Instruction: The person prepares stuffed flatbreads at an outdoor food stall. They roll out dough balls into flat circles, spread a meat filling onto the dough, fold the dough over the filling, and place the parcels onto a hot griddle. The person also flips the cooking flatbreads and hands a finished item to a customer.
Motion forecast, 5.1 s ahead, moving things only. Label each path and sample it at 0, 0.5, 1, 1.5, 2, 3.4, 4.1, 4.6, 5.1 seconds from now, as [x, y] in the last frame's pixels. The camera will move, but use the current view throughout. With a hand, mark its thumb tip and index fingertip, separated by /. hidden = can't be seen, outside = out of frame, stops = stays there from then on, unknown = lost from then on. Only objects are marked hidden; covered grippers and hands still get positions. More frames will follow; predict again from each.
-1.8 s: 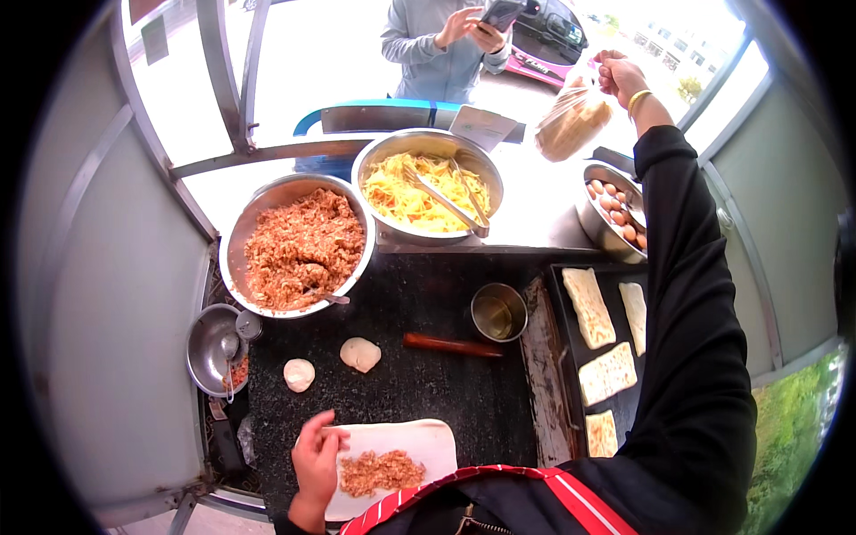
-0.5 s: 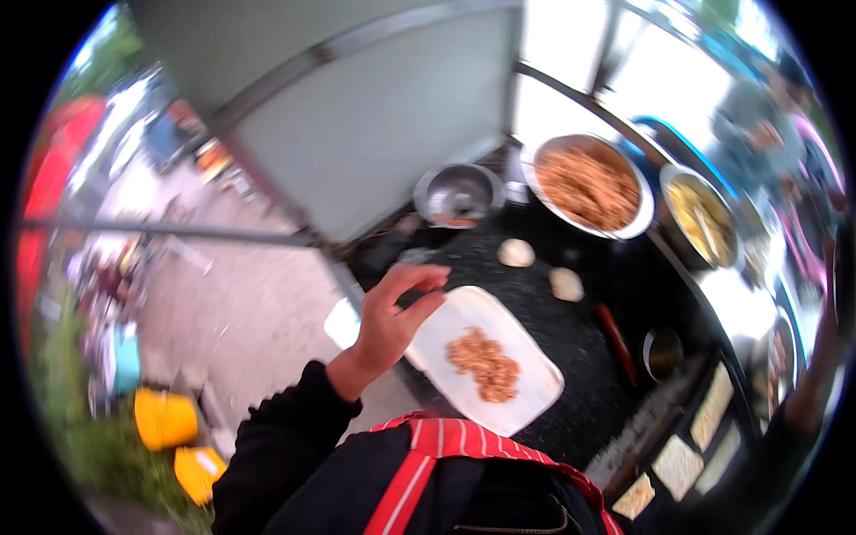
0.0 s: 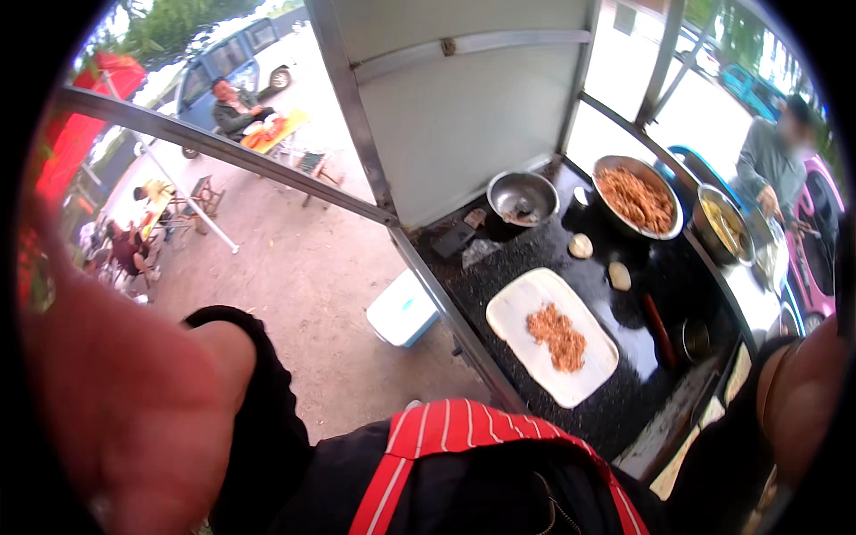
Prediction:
dough sheet with meat filling: [552, 337] [552, 337] [552, 337] [552, 337] [552, 337] [552, 337] [562, 342] [561, 346] [556, 357]
right hand: [661, 271]/[664, 219] [457, 219]/[478, 183] [377, 236]/[413, 206] [317, 232]/[325, 244] [476, 288]/[473, 287] [535, 393]/[540, 391] [585, 402]/[589, 398] [570, 419]/[571, 426] [568, 412]/[565, 419]

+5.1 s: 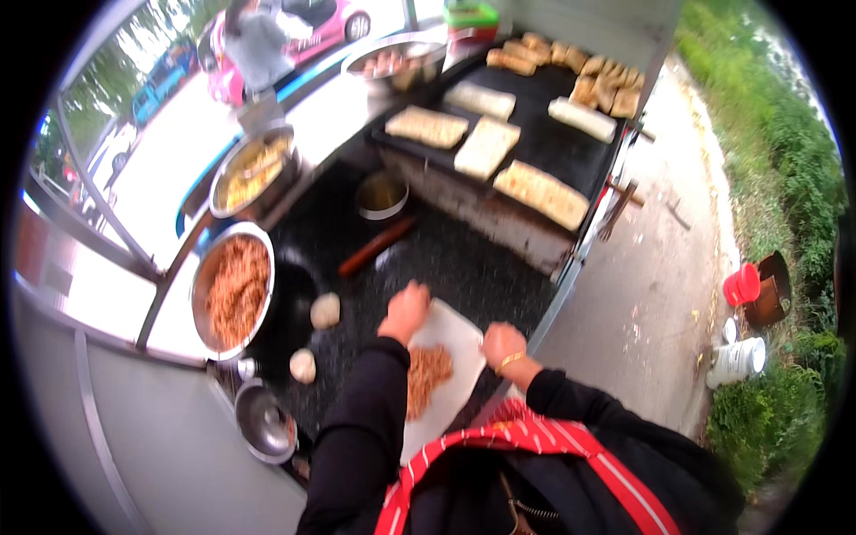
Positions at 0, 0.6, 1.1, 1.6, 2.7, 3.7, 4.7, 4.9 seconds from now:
dough sheet with meat filling: [431, 374] [406, 393] [405, 398] [415, 401] [417, 380] [421, 379] [412, 375] [402, 371]
brown wooden rolling pin: [377, 245] [377, 245] [377, 245] [377, 245] [377, 245] [401, 356] [389, 341] [368, 325]
left hand: [426, 301]/[425, 297] [388, 341]/[390, 337] [360, 406]/[353, 398] [417, 452]/[414, 461] [475, 395]/[450, 392] [381, 367]/[353, 359] [354, 342]/[328, 328] [325, 323]/[300, 311]
right hand: [484, 340]/[491, 338] [456, 393]/[455, 386] [420, 377]/[400, 360] [352, 404]/[346, 403] [405, 336]/[402, 346] [413, 335]/[397, 316] [382, 304]/[367, 283] [358, 290]/[346, 270]

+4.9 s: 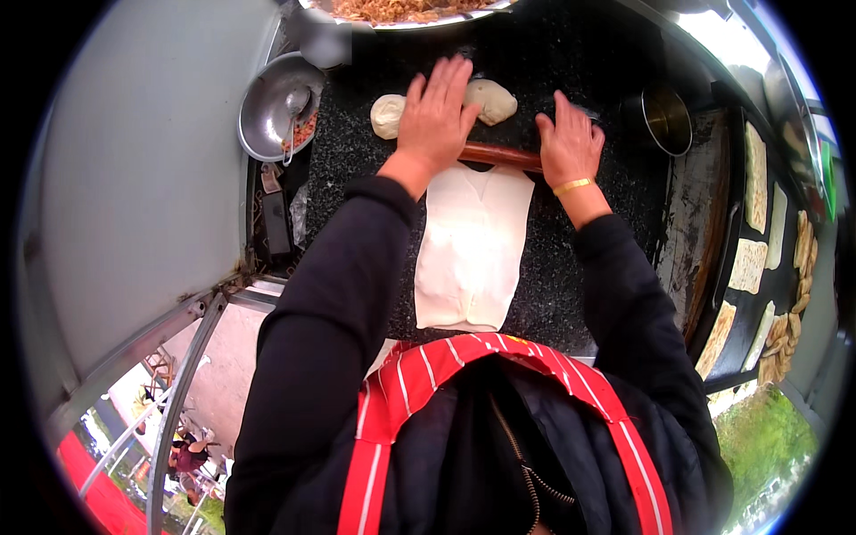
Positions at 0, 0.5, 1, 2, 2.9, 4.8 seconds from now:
brown wooden rolling pin: [499, 156] [484, 221] [490, 171] [504, 128] [496, 156] [624, 187]
left hand: [473, 108]/[470, 67] [448, 194]/[434, 154] [455, 129]/[444, 89] [468, 105]/[468, 92] [467, 124]/[454, 83] [439, 191]/[438, 184]
right hand: [538, 125]/[555, 98] [534, 201]/[550, 171] [539, 144]/[558, 113] [534, 125]/[544, 105] [539, 126]/[560, 95] [518, 187]/[519, 182]

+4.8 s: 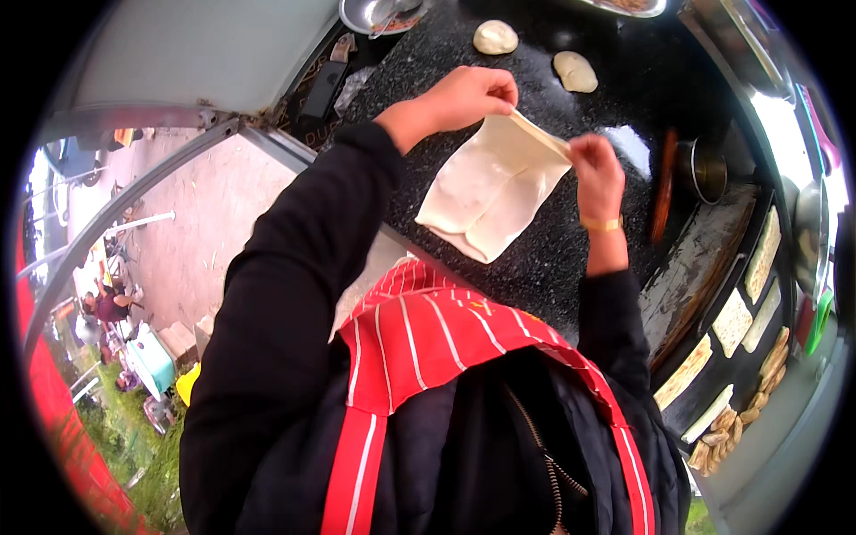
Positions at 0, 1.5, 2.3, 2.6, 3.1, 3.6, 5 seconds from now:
dough sheet with meat filling: [492, 185] [486, 205] [473, 196] [491, 196] [487, 203] [489, 206] [490, 191]
left hand: [507, 110]/[508, 106] [459, 188]/[457, 184] [434, 187]/[433, 184] [441, 178]/[437, 170] [460, 167]/[453, 156] [465, 164]/[462, 160] [444, 242]/[478, 220]
right hand: [569, 151]/[573, 147] [481, 171]/[468, 163] [448, 134]/[436, 124] [492, 138]/[482, 125] [484, 153]/[482, 151] [486, 150]/[485, 149] [444, 241]/[482, 216]

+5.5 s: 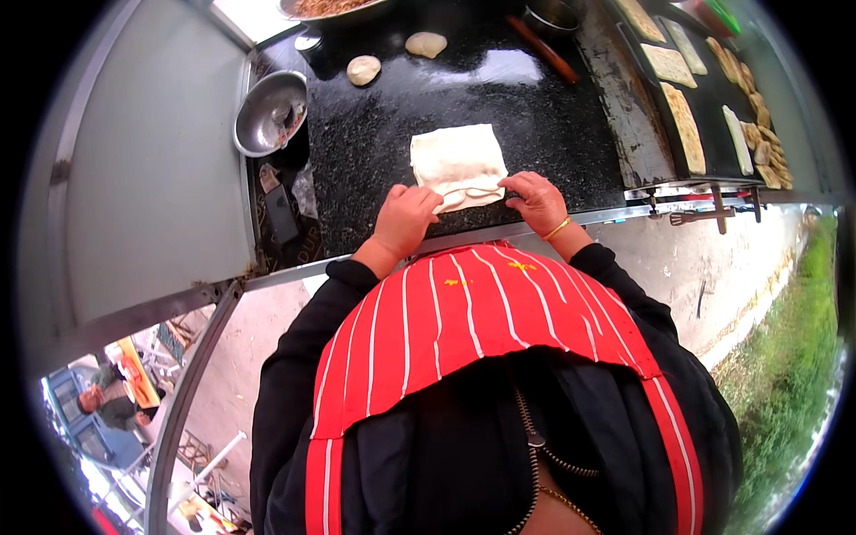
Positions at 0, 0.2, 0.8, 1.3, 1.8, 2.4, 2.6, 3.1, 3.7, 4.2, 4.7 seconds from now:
dough sheet with meat filling: [459, 166] [457, 165] [450, 143] [440, 167] [436, 168] [440, 174] [442, 175] [440, 166] stops
brown wooden rolling pin: [542, 49] [542, 49] [542, 49] [542, 49] [540, 52] [445, 155] [445, 153] [443, 125] [441, 101] [434, 93] [439, 123]
left hand: [437, 219]/[439, 206] [441, 198]/[434, 193] [425, 132]/[423, 134] [389, 107]/[392, 115] [391, 145]/[370, 115] [416, 160]/[406, 133] [414, 152]/[404, 126] [414, 116]/[402, 88] [416, 90]/[404, 62] [415, 103]/[410, 85] [410, 118]/[395, 93]
right hand: [508, 200]/[501, 187] [499, 189]/[495, 184] [472, 127]/[469, 123] [467, 122]/[464, 124] [547, 77]/[558, 66] [489, 153]/[494, 127] [488, 139]/[496, 116] [479, 107]/[488, 80] [479, 77]/[484, 54] [470, 104]/[465, 85] [479, 110]/[484, 86]

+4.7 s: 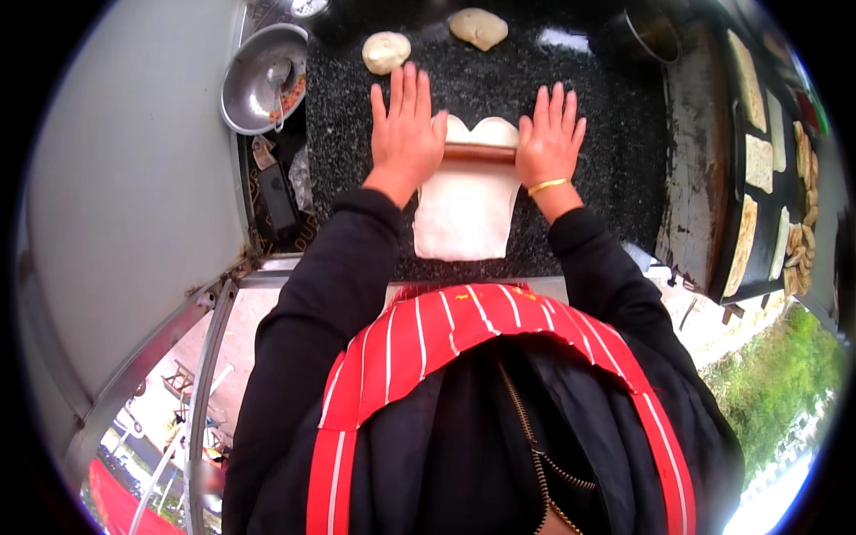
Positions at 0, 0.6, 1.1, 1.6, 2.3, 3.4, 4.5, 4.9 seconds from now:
dough sheet with meat filling: [467, 190] [467, 185] [467, 178] [469, 172] [469, 173] [471, 167] [462, 199] [460, 227]
brown wooden rolling pin: [477, 152] [481, 125] [484, 122] [487, 80] [481, 161] [490, 91] [488, 59] [488, 59]
left hand: [441, 127]/[427, 90] [444, 100]/[434, 64] [453, 99]/[443, 62] [458, 49]/[452, 23] [448, 121]/[440, 85] [455, 66]/[449, 23] [433, 142]/[427, 138] [429, 275]/[432, 267]
right hand: [528, 132]/[542, 102] [530, 105]/[540, 72] [528, 103]/[538, 68] [525, 57]/[539, 30] [529, 129]/[546, 99] [531, 75]/[545, 41] [526, 141]/[530, 134] [501, 278]/[499, 274]

